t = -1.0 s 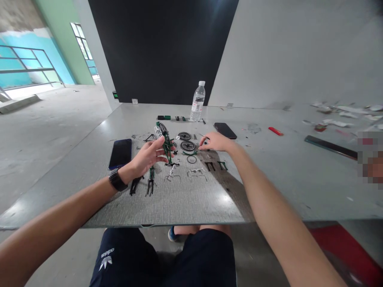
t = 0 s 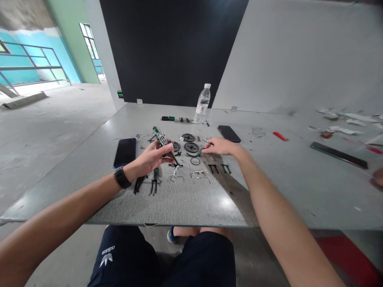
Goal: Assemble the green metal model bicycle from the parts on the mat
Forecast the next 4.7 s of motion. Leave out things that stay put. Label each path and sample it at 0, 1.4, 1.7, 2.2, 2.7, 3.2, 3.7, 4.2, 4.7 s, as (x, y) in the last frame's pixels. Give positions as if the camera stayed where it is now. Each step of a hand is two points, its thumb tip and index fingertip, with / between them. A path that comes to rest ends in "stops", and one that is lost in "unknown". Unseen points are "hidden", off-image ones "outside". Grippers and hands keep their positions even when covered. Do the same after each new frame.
small thin screwdriver: (208, 143) (187, 135) (185, 137) (184, 138) (185, 139) (184, 139) (184, 139) (183, 138) (186, 141)
left hand: (174, 144)/(172, 145) (172, 140)/(168, 143) (172, 139)/(166, 143) (170, 137)/(166, 140) (169, 136)/(164, 139) (170, 136)/(164, 138) (170, 136)/(165, 140) stops
right hand: (202, 152)/(207, 153) (180, 136)/(177, 135) (177, 138)/(174, 134) (176, 139)/(175, 136) (175, 141)/(173, 139) (175, 141)/(172, 141) (176, 141)/(174, 142) (176, 142)/(175, 142) (175, 144)/(175, 142)

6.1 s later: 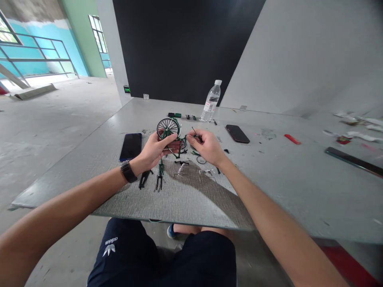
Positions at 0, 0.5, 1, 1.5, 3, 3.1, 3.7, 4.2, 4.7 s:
left hand: (178, 134)/(175, 136) (179, 134)/(177, 138) (180, 137)/(179, 141) (180, 136)/(179, 141) (180, 135)/(179, 140) (180, 135)/(179, 140) (183, 140)/(182, 141) (182, 140)/(178, 131) (181, 137)/(179, 132)
right hand: (185, 136)/(187, 140) (184, 137)/(184, 137) (184, 141)/(185, 141) (184, 140)/(185, 140) (182, 139)/(184, 141) (182, 139)/(184, 141) (183, 139)/(183, 133) stops

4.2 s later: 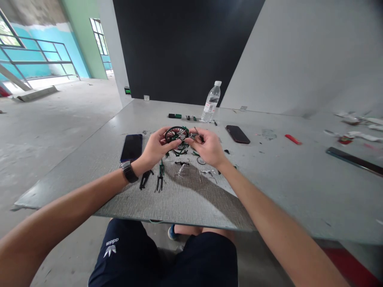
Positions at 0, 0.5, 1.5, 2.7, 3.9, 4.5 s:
small thin screwdriver: (198, 134) (196, 137) (196, 140) stops
left hand: (182, 141)/(178, 132) (182, 138)/(180, 133) (181, 144)/(184, 135) (184, 149)/(185, 140) (183, 145)/(185, 139) (176, 133)/(178, 132)

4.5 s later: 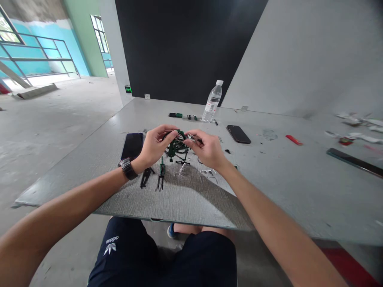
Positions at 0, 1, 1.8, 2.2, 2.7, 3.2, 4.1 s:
green model bicycle frame with rear wheel: (176, 143) (173, 142) (176, 145) (180, 150) (180, 145) (170, 132) (171, 132)
small thin screwdriver: (196, 140) (195, 140) (194, 137) (190, 140) (210, 121) (225, 132) hidden
left hand: (177, 132)/(179, 131) (169, 124)/(169, 128) (180, 135)/(178, 140) (182, 142)/(182, 142) (181, 141)/(183, 135) (170, 130)/(168, 120) (170, 130)/(170, 129)
right hand: (184, 141)/(184, 136) (183, 140)/(191, 148) (188, 140)/(187, 134) (190, 143)/(186, 137) (205, 124)/(202, 121) (223, 132)/(222, 136) (230, 166)/(231, 161)

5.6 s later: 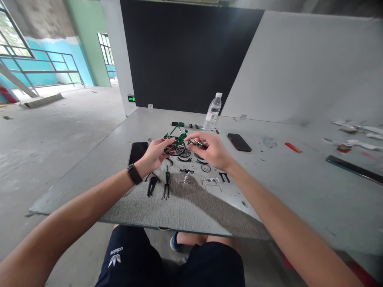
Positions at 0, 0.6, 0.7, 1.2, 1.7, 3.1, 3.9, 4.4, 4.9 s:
green rear rack piece: (196, 143) (197, 149) (197, 149) (195, 149) (195, 150) (192, 151) stops
right hand: (187, 146)/(185, 142) (189, 148)/(190, 149) (190, 149)/(190, 149) (190, 151)/(188, 145) (191, 151)/(188, 147) (192, 153)/(186, 151) stops

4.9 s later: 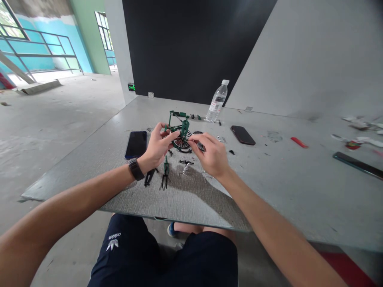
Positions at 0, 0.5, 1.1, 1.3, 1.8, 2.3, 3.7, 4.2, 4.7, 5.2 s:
green model bicycle frame with rear wheel: (181, 132) (182, 132) (180, 133) (181, 133) (182, 133) (182, 134) (173, 129) stops
green rear rack piece: (193, 141) (192, 142) (196, 139) (196, 138) (197, 139) (196, 137) (187, 134) stops
left hand: (180, 132)/(169, 130) (182, 132)/(173, 130) (185, 136)/(176, 127) (181, 131)/(178, 129) (181, 132)/(179, 129) (185, 137)/(182, 130) (180, 132)/(175, 132) stops
right hand: (191, 142)/(188, 141) (191, 144)/(187, 143) (188, 141)/(193, 135) (190, 140)/(194, 136) (188, 141)/(195, 137) (189, 137)/(193, 135) (187, 154)/(184, 155) (188, 156)/(183, 158) stops

